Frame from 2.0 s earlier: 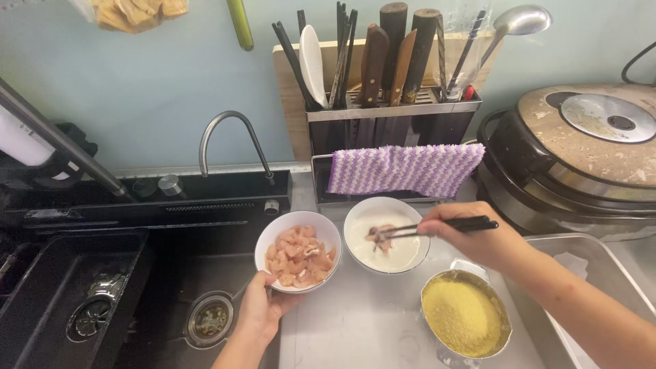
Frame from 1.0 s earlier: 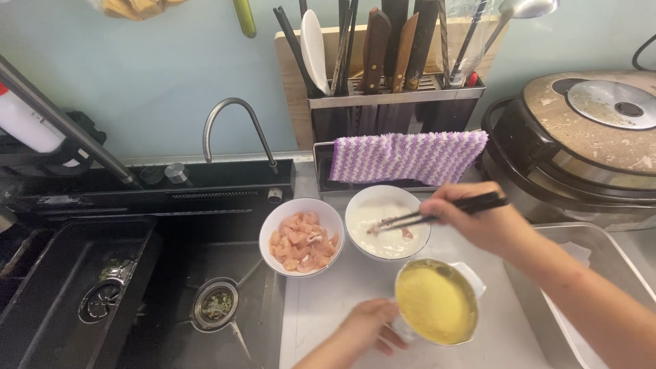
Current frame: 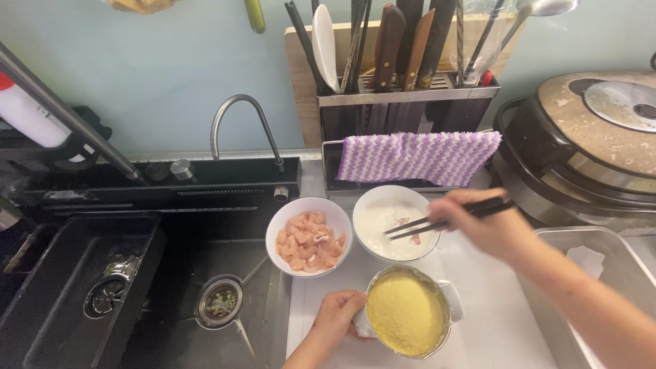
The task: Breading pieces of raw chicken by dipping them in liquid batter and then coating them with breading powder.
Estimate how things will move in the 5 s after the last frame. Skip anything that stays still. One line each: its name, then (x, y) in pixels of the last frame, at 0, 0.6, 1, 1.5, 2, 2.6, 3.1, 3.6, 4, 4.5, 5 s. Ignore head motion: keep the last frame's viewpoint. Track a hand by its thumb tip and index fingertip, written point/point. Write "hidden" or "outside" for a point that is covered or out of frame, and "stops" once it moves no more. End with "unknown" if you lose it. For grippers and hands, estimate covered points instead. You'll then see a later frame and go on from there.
pair of black chopsticks: (449, 217) (466, 207) (476, 203) (471, 225) (461, 220) (470, 219) (471, 217) (509, 225) (508, 230) (488, 246) (490, 235)
right hand: (439, 205)/(432, 212) (455, 187)/(450, 199) (475, 178)/(464, 195) (451, 226)/(449, 221) (488, 195)/(466, 215) (473, 204)/(463, 212) (506, 199)/(479, 214) (517, 209)/(499, 221) (518, 215)/(499, 227) (474, 245)/(473, 245) (484, 227)/(476, 228)

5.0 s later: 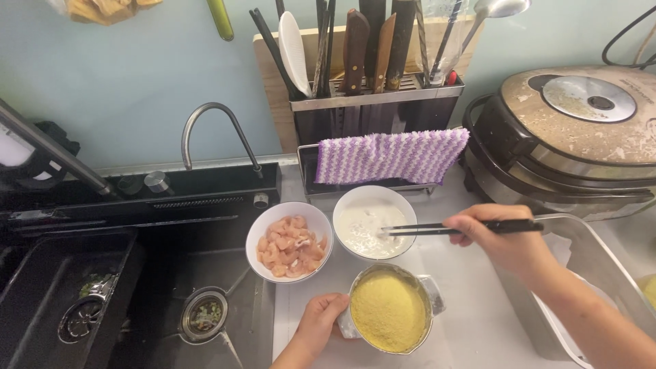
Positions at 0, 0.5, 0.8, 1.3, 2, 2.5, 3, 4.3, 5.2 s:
pair of black chopsticks: (461, 229) (478, 222) (492, 209) (509, 204) (519, 205) (534, 212) (508, 282) (377, 169) (377, 169)
piece of chicken: hidden (379, 228) (386, 209) (400, 205) (408, 203) (407, 208) (381, 290) (380, 282) hidden
right hand: (455, 221)/(449, 222) (499, 196)/(478, 219) (530, 182)/(498, 205) (543, 174)/(511, 200) (555, 176)/(521, 203) (579, 181)/(539, 209) (521, 258)/(500, 277) (381, 223)/(388, 217) (384, 330)/(377, 313)

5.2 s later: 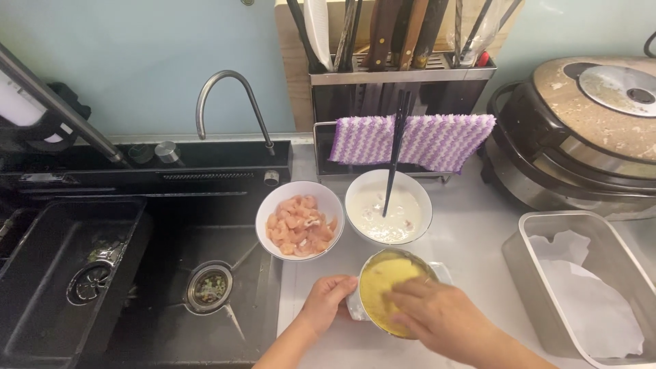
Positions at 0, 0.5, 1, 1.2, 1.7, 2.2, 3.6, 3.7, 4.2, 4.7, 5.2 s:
right hand: (395, 319)/(389, 301) (390, 297)/(378, 273) (391, 297)/(378, 275) (388, 298)/(378, 269) (388, 302)/(378, 275) (389, 297)/(381, 277) (394, 294)/(379, 275) (393, 295)/(378, 275) (392, 295)/(379, 277) (390, 294)/(379, 278) (386, 291)/(378, 274)

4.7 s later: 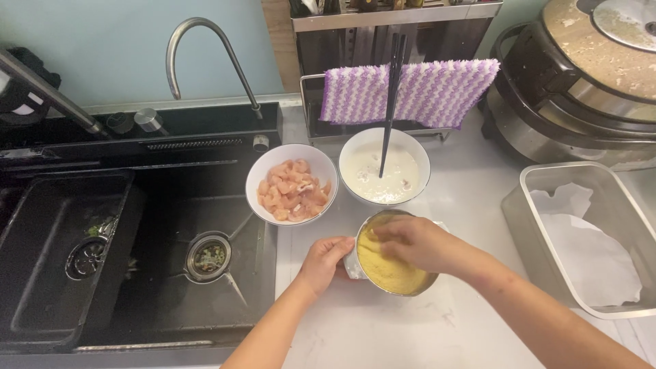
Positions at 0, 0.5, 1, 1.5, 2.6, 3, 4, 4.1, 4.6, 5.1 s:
rectangular metal tray lined with paper: (586, 238) (586, 238) (586, 238) (586, 238) (586, 238) (600, 237) (574, 232) stops
left hand: (349, 238)/(362, 252) (349, 238)/(360, 251) (348, 238)/(359, 253) (350, 238)/(359, 254) (358, 257)/(336, 256) (550, 311)/(559, 285) (364, 188)/(363, 188) (367, 197)/(367, 197) (349, 250)/(355, 249) (338, 243)/(341, 246)
right hand: (385, 252)/(374, 237) (381, 249)/(372, 234) (386, 251)/(375, 236) (389, 247)/(377, 232) (555, 182)/(540, 171) (540, 199)/(528, 188) (397, 241)/(399, 241) (399, 240)/(395, 238) (398, 240)/(386, 235) (390, 236)/(394, 236)

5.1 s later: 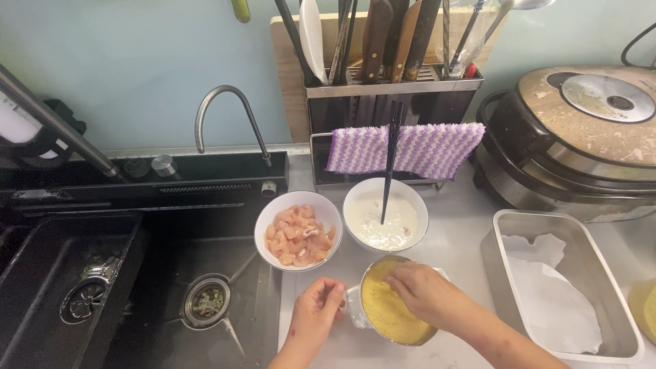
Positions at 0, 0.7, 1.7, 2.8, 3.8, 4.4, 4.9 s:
pair of black chopsticks: (390, 163) (391, 167) (474, 188) (525, 191) (551, 196) (562, 205) (482, 274)
piece of chicken: hidden hidden (378, 211) (410, 195) (417, 194) (410, 198) (396, 289)
left hand: (341, 289)/(344, 292) (354, 289)/(352, 311) (350, 289)/(354, 309) (352, 288)/(356, 308) (351, 289)/(359, 306) (351, 292)/(354, 312) (350, 292)/(351, 311)
right hand: (391, 283)/(395, 283) (383, 168)/(389, 177) (459, 174)/(445, 187) (530, 164)/(501, 187) (545, 166)/(516, 190) (581, 173)/(540, 198) (455, 268)/(450, 280)

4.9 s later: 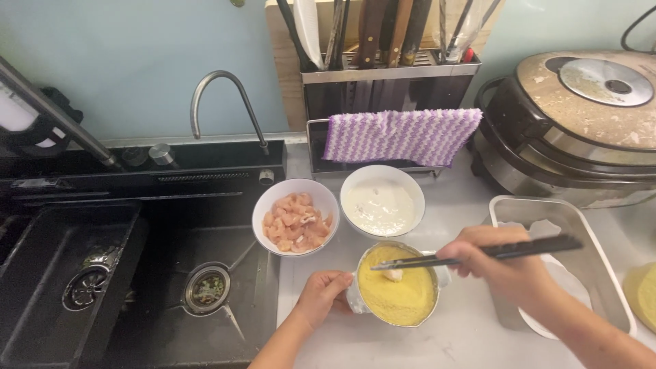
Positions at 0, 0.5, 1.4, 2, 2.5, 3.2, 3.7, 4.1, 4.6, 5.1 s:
pair of black chopsticks: (477, 254) (398, 140) (385, 147) stops
piece of chicken: (393, 273) (387, 266) hidden hidden hidden hidden hidden hidden (387, 274) (400, 255)
right hand: (450, 249)/(445, 261) (375, 113)/(391, 151) (388, 277)/(383, 266) (382, 287)/(377, 260) (382, 283)/(373, 258) (382, 279)/(373, 262) (383, 285)/(373, 267) (383, 279)/(376, 260) (389, 272)/(374, 261) (401, 265)/(387, 250)

